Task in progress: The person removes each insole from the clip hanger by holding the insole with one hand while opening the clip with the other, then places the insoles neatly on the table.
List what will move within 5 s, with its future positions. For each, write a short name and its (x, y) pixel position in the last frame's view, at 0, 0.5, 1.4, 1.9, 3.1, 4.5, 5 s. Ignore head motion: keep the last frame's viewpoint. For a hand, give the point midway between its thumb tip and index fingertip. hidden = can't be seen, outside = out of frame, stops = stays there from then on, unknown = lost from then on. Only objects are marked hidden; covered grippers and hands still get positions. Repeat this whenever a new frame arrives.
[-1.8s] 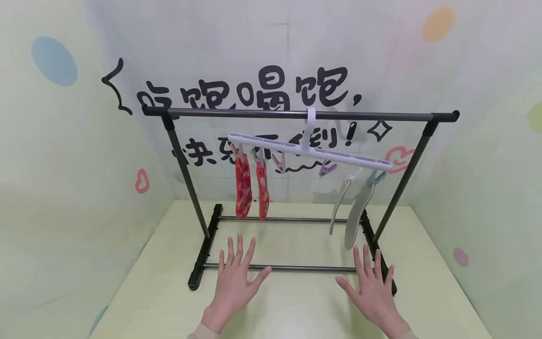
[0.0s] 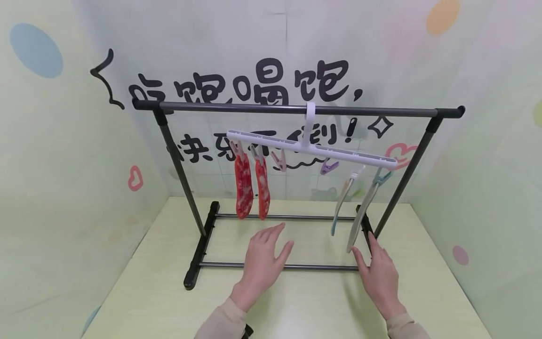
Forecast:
blue and beige insole: (361, 217) (361, 217) (361, 217) (361, 217) (368, 205) (373, 210) (367, 236)
left hand: (281, 233) (298, 228) (320, 217) (335, 212) (359, 202) (370, 195) (372, 190)

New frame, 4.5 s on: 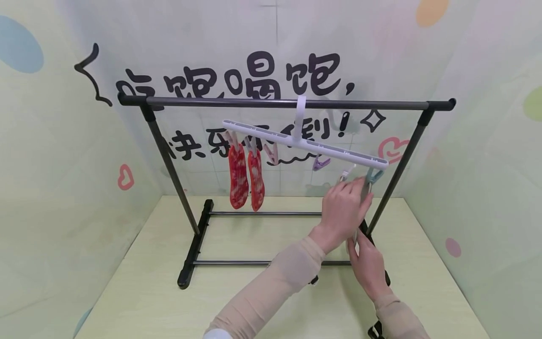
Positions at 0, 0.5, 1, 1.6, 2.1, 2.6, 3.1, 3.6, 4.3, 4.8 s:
blue and beige insole: (362, 200) (357, 227) (352, 231) (350, 230) (350, 230) (353, 227) (352, 227) (350, 232) (350, 235) (354, 236)
right hand: (343, 233) (345, 234) (343, 239) (343, 241) (343, 243) (346, 245) (347, 246) (351, 250) (351, 251) (355, 252)

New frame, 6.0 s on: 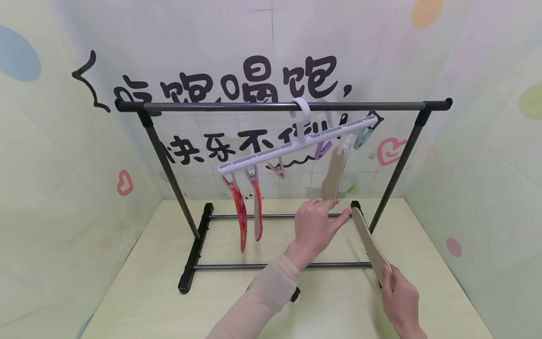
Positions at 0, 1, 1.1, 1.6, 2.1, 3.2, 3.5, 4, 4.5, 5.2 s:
blue and beige insole: (371, 248) (397, 265) (401, 268) (420, 270) (419, 272) (422, 280) (425, 284) (426, 291) stops
left hand: (337, 206) (326, 213) (326, 213) (324, 215) (322, 215) (321, 216) (320, 217) (320, 214) (321, 210) (327, 197)
right hand: (378, 265) (406, 280) (410, 283) (425, 285) (424, 287) (416, 295) (408, 288) (378, 264) (358, 242) (342, 228)

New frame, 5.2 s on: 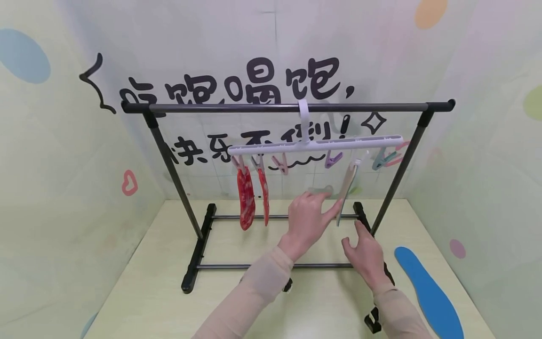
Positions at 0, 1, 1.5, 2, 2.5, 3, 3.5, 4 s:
blue and beige insole: (346, 192) (342, 185) (341, 187) (343, 192) (343, 203) (342, 212) stops
left hand: (330, 197) (328, 189) (326, 189) (331, 182) (338, 180) (345, 178) (349, 181) (350, 179)
right hand: (344, 228) (330, 207) (330, 212) (332, 215) (335, 220) (335, 227) stops

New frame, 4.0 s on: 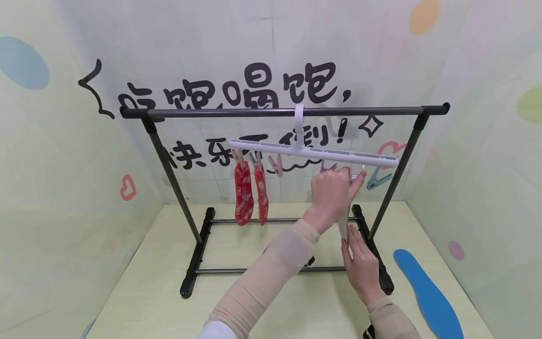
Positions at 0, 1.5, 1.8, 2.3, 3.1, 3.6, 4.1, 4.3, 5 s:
blue and beige insole: (344, 218) (356, 227) (357, 230) (356, 230) (378, 239) (405, 252) (429, 265) (431, 271) (428, 284)
left hand: (348, 182) (344, 181) (344, 179) (343, 176) (326, 192) (320, 200) (319, 204) stops
right hand: (337, 233) (354, 250) (356, 252) (356, 251) (381, 261) (413, 270) (439, 289) (442, 294) (428, 299)

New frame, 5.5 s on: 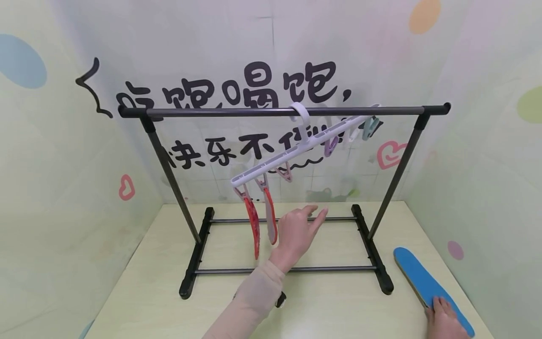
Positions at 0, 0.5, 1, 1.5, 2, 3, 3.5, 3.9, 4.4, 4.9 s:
left hand: (315, 210) (313, 211) (311, 213) (307, 213) (302, 213) (278, 205) (262, 194) (250, 186) (247, 180) (244, 176)
right hand: (422, 305) (422, 301) (410, 285) (381, 264) (354, 249) (317, 232) (299, 228) (284, 225) (269, 220) (261, 217)

